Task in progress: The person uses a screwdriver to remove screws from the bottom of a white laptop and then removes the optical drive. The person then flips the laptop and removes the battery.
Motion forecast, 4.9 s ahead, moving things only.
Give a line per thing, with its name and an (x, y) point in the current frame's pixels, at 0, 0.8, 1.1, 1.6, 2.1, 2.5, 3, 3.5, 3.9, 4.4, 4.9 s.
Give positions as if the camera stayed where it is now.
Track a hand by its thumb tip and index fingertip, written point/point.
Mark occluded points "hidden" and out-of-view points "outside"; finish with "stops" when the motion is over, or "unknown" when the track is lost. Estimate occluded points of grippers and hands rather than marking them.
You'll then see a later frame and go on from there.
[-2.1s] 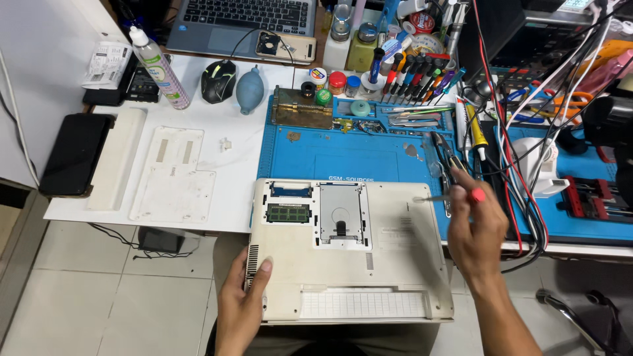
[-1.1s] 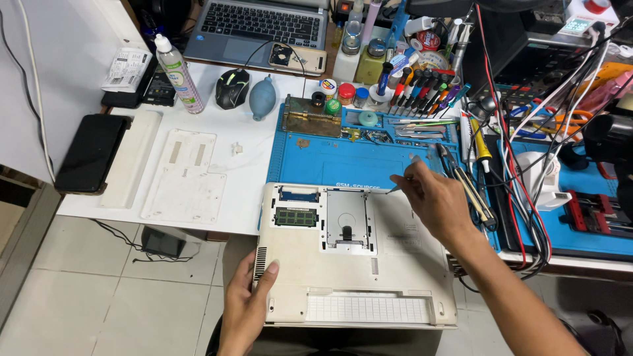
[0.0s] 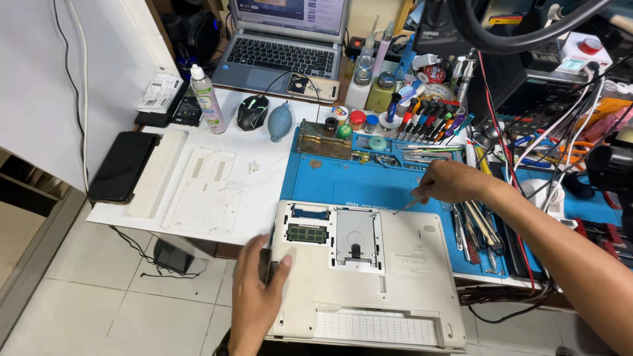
red-capped precision screwdriver: (415, 201) (407, 200) (403, 203) (397, 208) (401, 202) (405, 202) (405, 202) (407, 203) (411, 199) (443, 197) (455, 207)
left hand: (286, 259)/(267, 235) (289, 275)/(269, 246) (290, 274)/(269, 248) (290, 273)/(270, 245) (290, 273)/(271, 244) (345, 267)/(340, 240) (389, 220)/(394, 203) (394, 219)/(395, 204) (396, 213)/(399, 205) (396, 213)/(401, 206) (391, 209)/(399, 197)
right hand: (413, 191)/(422, 205) (405, 194)/(422, 206) (402, 206)/(409, 208) (409, 193)/(414, 201) (391, 196)/(398, 182) (405, 186)/(403, 197) (404, 189)/(404, 188) (408, 193)/(407, 188) (408, 201)/(405, 192) (453, 192)/(445, 192) (468, 202)/(459, 199)

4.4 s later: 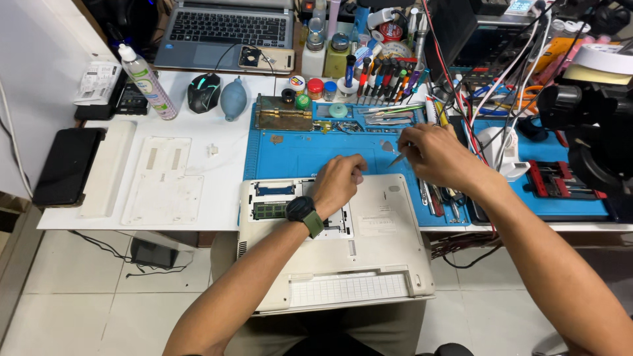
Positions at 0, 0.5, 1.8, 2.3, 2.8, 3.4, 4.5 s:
red-capped precision screwdriver: (400, 157) (413, 166) (410, 171) (407, 170) (406, 164) stops
left hand: (359, 180)/(363, 171) (353, 176)/(359, 163) (255, 208)/(250, 191) (258, 289)/(232, 270) (231, 214)/(209, 193) (213, 101)/(208, 76) (216, 94)/(205, 66)
right hand: (408, 151)/(401, 152) (424, 159)/(417, 157) (416, 172)/(423, 185) (405, 155)/(403, 148) (404, 154)/(402, 142) (413, 154)/(408, 153) (412, 151)/(406, 144)

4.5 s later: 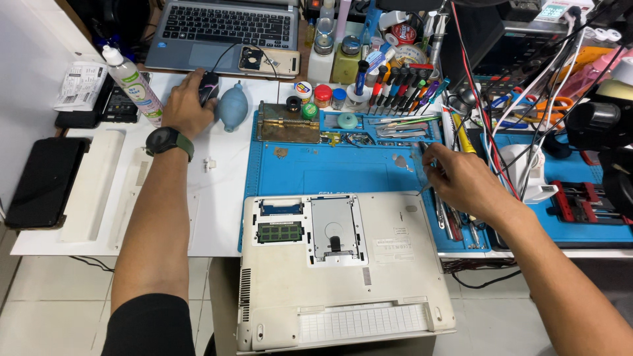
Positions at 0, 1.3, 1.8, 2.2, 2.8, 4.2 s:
red-capped precision screwdriver: (427, 184) (441, 184) (441, 186) (443, 186) (490, 201) (421, 240)
left hand: (214, 101)/(202, 69) (227, 157)/(214, 128) (416, 245)/(407, 212) (414, 204)/(421, 186) (423, 197)/(430, 186) (256, 265)/(238, 238)
right hand: (432, 173)/(425, 164) (441, 167)/(437, 166) (441, 166)/(439, 171) (441, 169)/(445, 174) (496, 200)/(490, 190) (435, 248)/(432, 243)

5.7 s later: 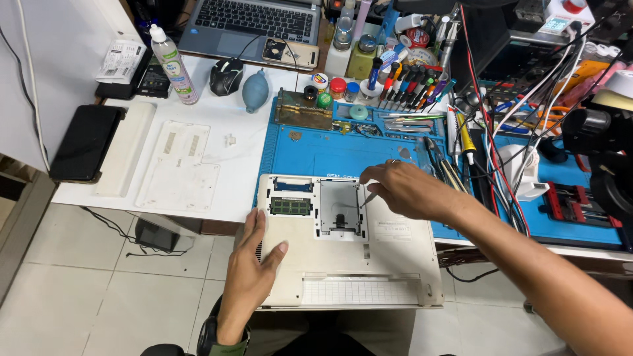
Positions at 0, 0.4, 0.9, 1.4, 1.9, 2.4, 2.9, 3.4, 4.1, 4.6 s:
red-capped precision screwdriver: (371, 197) (366, 202) (358, 196) (368, 197) (367, 194) (369, 191) (369, 193) (371, 198) (382, 171) (367, 175)
left hand: (283, 245)/(262, 211) (282, 244)/(262, 211) (282, 243)/(261, 209) (283, 244)/(262, 209) (283, 242)/(262, 208) (284, 243)/(263, 207) (331, 246)/(322, 210) (352, 228)/(345, 211) (305, 148)/(297, 149) (292, 131)/(283, 134)
right hand: (372, 188)/(363, 184) (381, 204)/(387, 216) (349, 196)/(360, 179) (372, 175)/(368, 166) (371, 187)/(358, 175) (373, 187)/(362, 180) (372, 191)/(361, 177) (371, 190)/(369, 188) (395, 169)/(388, 169) (375, 176)/(370, 172)

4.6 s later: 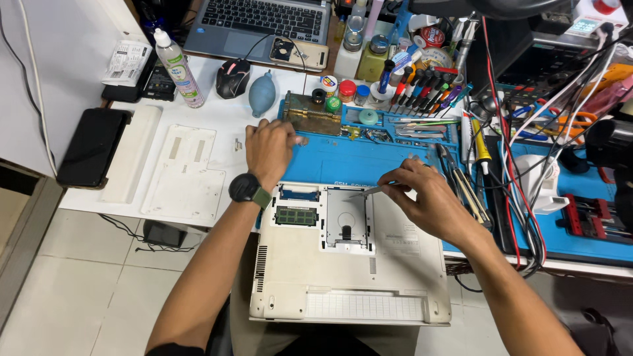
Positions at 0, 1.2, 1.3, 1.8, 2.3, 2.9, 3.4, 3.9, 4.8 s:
red-capped precision screwdriver: (378, 189) (349, 228) (349, 232) (345, 234) (344, 239) (336, 238) (329, 237) (331, 236) (339, 237)
left hand: (300, 138)/(291, 141) (272, 239)/(267, 218) (272, 239)/(267, 220) (272, 239)/(268, 221) (272, 251)/(269, 231) (284, 299)/(253, 260) (285, 299)/(252, 258) (286, 298)/(252, 257) (330, 259)/(321, 238)
right hand: (386, 191)/(381, 185) (355, 225)/(356, 224) (356, 232)/(356, 233) (349, 234)/(352, 234) (348, 238)/(383, 243) (336, 239)/(342, 240) (333, 237)/(334, 231) (336, 236)/(337, 233) (351, 230)/(359, 240)

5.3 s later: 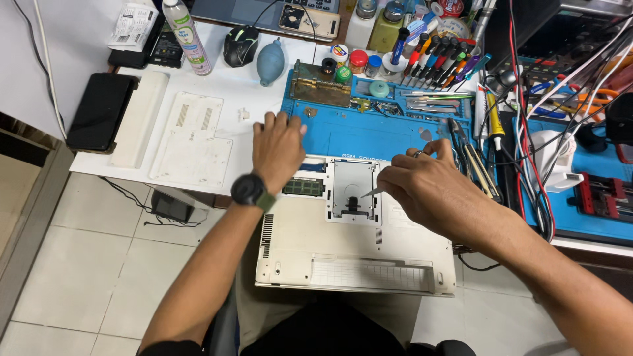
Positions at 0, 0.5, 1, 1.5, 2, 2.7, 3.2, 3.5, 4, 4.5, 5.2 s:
red-capped precision screwdriver: (375, 191) (384, 208) (383, 210) (386, 211) (383, 214) (375, 211) (374, 209) stops
left hand: (301, 135)/(298, 127) (312, 115)/(296, 112) (297, 156)/(288, 162) (282, 233)/(265, 210) (286, 232)/(263, 208) (286, 232)/(262, 207) (286, 231)/(264, 207) (285, 232)/(263, 207) (286, 233)/(262, 208) (286, 231)/(262, 208) (332, 218)/(328, 203)
right hand: (382, 186)/(384, 193) (391, 205)/(393, 207) (391, 207)/(389, 208) (391, 205)/(396, 211) (387, 204)/(408, 215) (401, 200)/(398, 215) (360, 199)/(378, 205) (369, 198)/(382, 208) (378, 205)/(374, 205) (378, 210)/(371, 198) (388, 201)/(380, 199)

